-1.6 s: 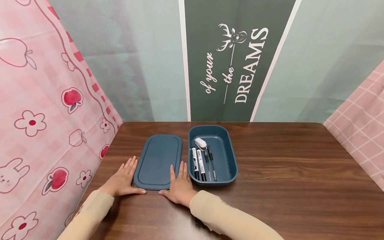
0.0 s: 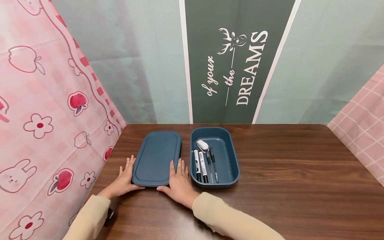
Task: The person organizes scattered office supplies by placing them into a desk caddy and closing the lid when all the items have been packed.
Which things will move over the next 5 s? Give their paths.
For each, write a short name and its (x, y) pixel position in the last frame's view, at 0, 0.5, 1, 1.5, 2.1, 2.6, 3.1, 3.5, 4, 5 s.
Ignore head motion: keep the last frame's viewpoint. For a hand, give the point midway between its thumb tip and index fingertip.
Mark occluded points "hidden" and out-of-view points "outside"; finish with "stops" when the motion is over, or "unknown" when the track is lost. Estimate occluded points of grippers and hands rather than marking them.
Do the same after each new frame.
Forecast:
blue plastic lid: (157, 157) (153, 147) (170, 142) (199, 146) (214, 151) (213, 153) stops
left hand: (142, 174) (138, 166) (154, 160) (187, 165) (203, 168) (203, 170) (203, 171) (200, 149) (204, 140) (206, 143)

